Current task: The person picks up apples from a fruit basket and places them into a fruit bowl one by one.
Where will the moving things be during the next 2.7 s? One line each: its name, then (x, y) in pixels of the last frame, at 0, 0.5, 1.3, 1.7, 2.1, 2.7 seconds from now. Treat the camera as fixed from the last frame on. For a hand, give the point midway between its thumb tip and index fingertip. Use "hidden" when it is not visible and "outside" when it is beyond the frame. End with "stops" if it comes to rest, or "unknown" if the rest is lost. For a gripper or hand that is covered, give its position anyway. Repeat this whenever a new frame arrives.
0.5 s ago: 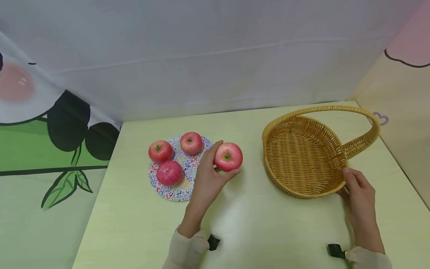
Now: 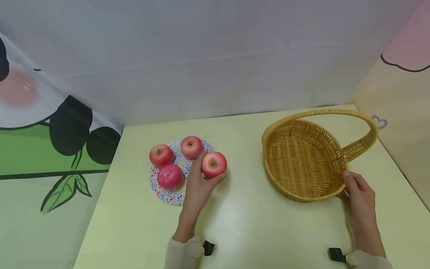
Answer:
red apple: (214, 164) (209, 167) (203, 167) stops
left hand: (212, 163) (205, 165) (199, 164) (197, 163) stops

